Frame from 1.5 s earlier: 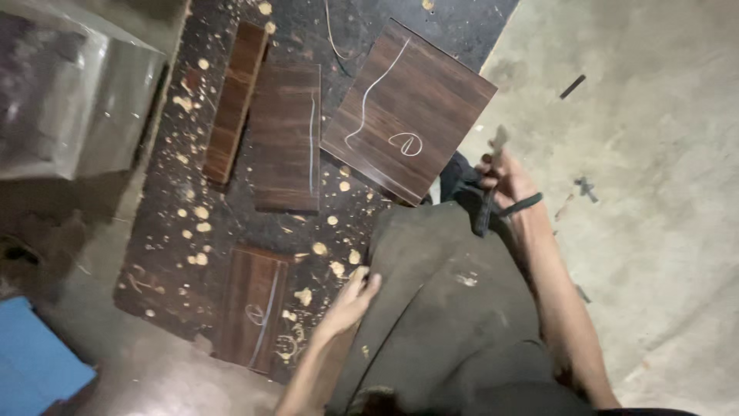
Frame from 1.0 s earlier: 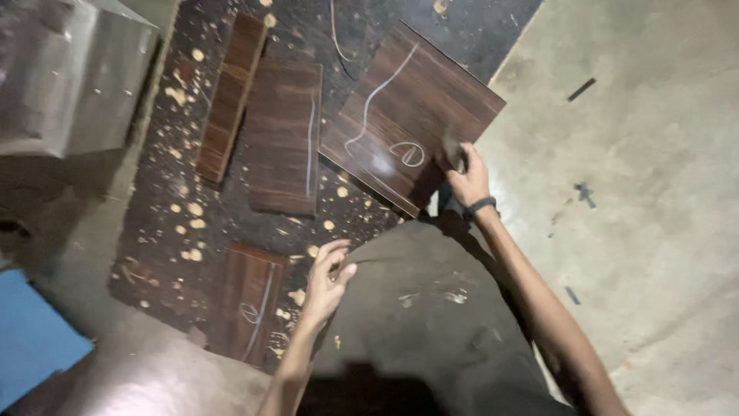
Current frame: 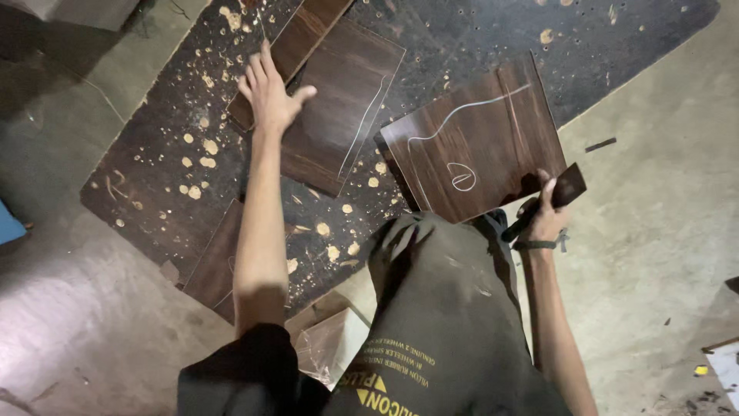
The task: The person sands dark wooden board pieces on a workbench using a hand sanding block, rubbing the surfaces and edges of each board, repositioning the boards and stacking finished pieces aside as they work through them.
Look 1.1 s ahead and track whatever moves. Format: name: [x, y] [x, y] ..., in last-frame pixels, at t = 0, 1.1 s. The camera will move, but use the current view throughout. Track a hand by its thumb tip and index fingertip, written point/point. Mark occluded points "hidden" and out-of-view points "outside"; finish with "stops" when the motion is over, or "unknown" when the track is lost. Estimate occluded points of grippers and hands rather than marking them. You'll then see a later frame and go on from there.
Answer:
black-handled flat hand tool: [552, 196] [551, 159]
long narrow wooden strip: [294, 49] [355, 103]
left hand: [315, 89]/[258, 37] [339, 162]/[299, 133]
right hand: [554, 173]/[540, 167] [529, 139]/[568, 146]

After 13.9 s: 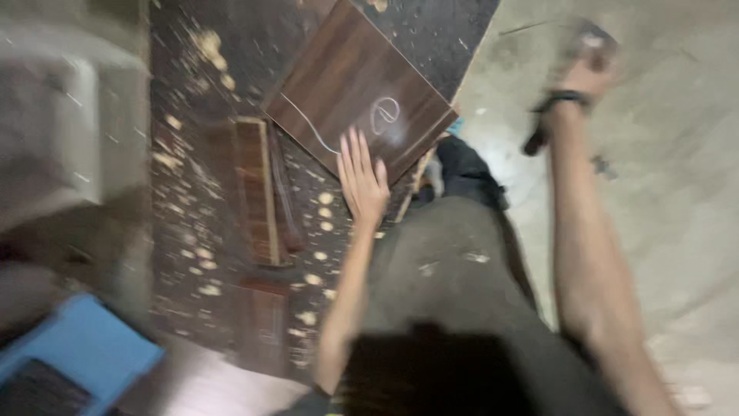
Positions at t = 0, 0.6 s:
large square dark wooden board: [360, 98] [362, 117]
black-handled flat hand tool: [572, 75] [444, 145]
left hand: [379, 152]/[356, 122] [356, 183]/[324, 173]
right hand: outside [441, 158]/[456, 116]

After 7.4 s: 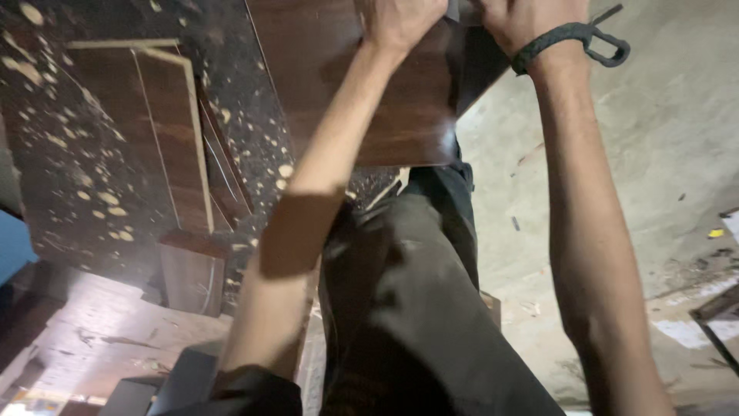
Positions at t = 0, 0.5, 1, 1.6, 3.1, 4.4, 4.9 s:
large square dark wooden board: hidden hidden [326, 56] [410, 98] [324, 10] [205, 153] [205, 153]
black-handled flat hand tool: hidden [465, 96] [627, 98] [552, 144] [435, 37] hidden [414, 135]
small rectangular chalk-marked wooden board: [193, 275] [193, 275] [193, 275] [193, 275] [193, 275] [193, 275] [187, 257]

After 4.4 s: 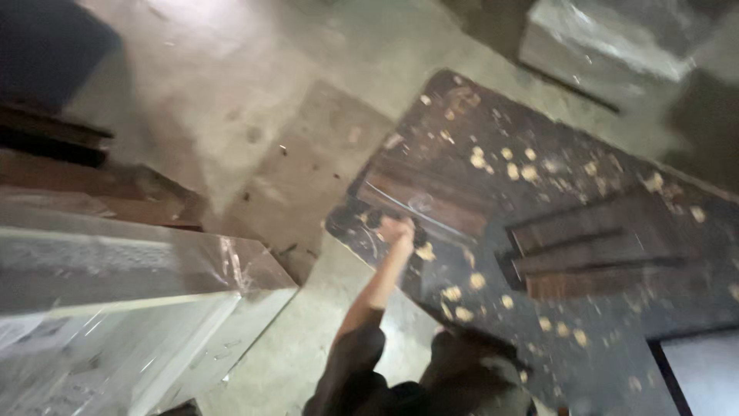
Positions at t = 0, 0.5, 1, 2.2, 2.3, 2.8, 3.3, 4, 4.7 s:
small rectangular chalk-marked wooden board: [423, 202] [427, 200] [429, 205] [397, 194] [396, 192] [426, 198] outside outside outside
left hand: [408, 210]/[399, 222] [390, 181]/[369, 174] [394, 159]/[367, 158] [357, 133]/[349, 136] [360, 127]/[352, 130] [379, 106]/[378, 113] outside [639, 374]/[612, 349] outside
right hand: [553, 378]/[588, 384] outside [516, 415]/outside outside outside [518, 408]/[540, 415] outside [554, 414]/outside outside

